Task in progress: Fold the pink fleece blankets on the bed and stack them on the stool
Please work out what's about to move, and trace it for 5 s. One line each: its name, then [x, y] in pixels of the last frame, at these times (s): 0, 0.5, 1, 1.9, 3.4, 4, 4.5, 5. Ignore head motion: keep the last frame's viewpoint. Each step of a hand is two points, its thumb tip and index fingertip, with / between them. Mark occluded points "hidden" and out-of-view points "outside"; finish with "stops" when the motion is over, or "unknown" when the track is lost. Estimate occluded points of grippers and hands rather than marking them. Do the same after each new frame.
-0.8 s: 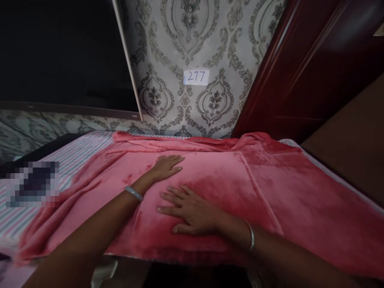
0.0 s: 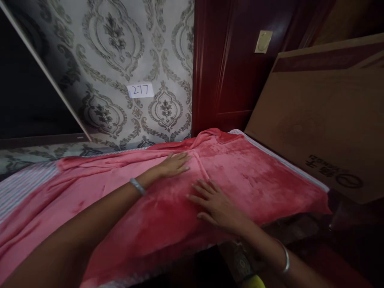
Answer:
folded pink fleece blanket: [155, 196] [155, 196] [155, 196] [164, 197] [154, 177] [160, 196] stops
left hand: [189, 168]/[191, 157] [199, 164]/[197, 157] [198, 161]/[195, 152] [136, 171]/[134, 170] [102, 150]/[98, 147] [94, 246]/[99, 231] [117, 219]/[119, 196] [150, 223]/[148, 202]
right hand: [195, 217]/[186, 198] [196, 226]/[187, 201] [195, 220]/[187, 199] [183, 167]/[184, 160] [193, 139]/[194, 137] [219, 210]/[212, 199] [199, 204]/[193, 185] [186, 216]/[179, 198]

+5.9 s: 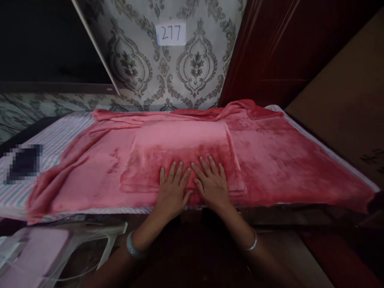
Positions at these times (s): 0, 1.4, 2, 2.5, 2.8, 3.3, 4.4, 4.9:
left hand: [190, 188]/[190, 169] [171, 141]/[168, 127] [171, 140]/[166, 130] [175, 140]/[175, 129] [183, 152]/[188, 143] [202, 145]/[209, 137] [218, 133]/[221, 125] [216, 128]/[217, 123]
right hand: [196, 178]/[191, 162] [196, 137]/[198, 125] [192, 139]/[194, 130] [184, 155]/[181, 146] [177, 182]/[170, 166] [181, 175]/[175, 158] unknown

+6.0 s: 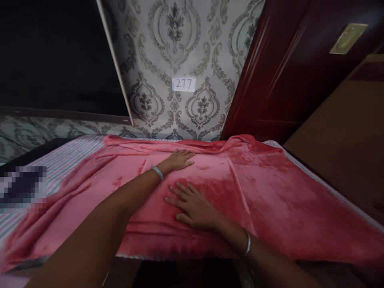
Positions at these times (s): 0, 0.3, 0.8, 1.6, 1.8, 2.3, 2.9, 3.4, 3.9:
left hand: [194, 163]/[195, 155] [182, 169]/[187, 162] [169, 164]/[173, 157] [180, 180]/[186, 170] [181, 191]/[188, 178] [189, 211]/[195, 191] [158, 226]/[161, 202] [129, 223]/[142, 200] [124, 214]/[137, 196]
right hand: [174, 219]/[166, 199] [159, 219]/[152, 200] [144, 229]/[135, 208] [157, 236]/[149, 214] [176, 239]/[169, 213] [210, 218]/[206, 197] [224, 220]/[221, 201] [237, 233]/[233, 206] [258, 219]/[247, 197]

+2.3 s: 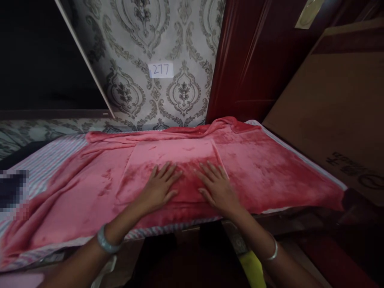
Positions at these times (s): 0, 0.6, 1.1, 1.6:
left hand: [176, 188]/[181, 171] [150, 205]/[150, 185] [122, 207]/[132, 186] [114, 198]/[126, 182]
right hand: [195, 190]/[190, 174] [208, 190]/[205, 176] [220, 199]/[215, 178] [234, 183]/[224, 168]

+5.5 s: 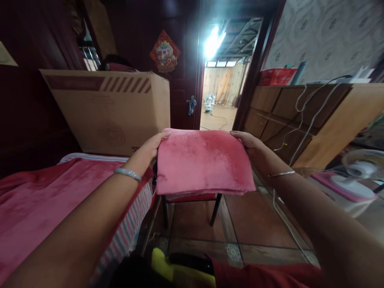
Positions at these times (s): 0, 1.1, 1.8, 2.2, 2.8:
left hand: [173, 134]/[171, 139] [200, 147]/[195, 136] [192, 149]/[185, 135] [194, 153]/[185, 138] [217, 142]/[213, 132]

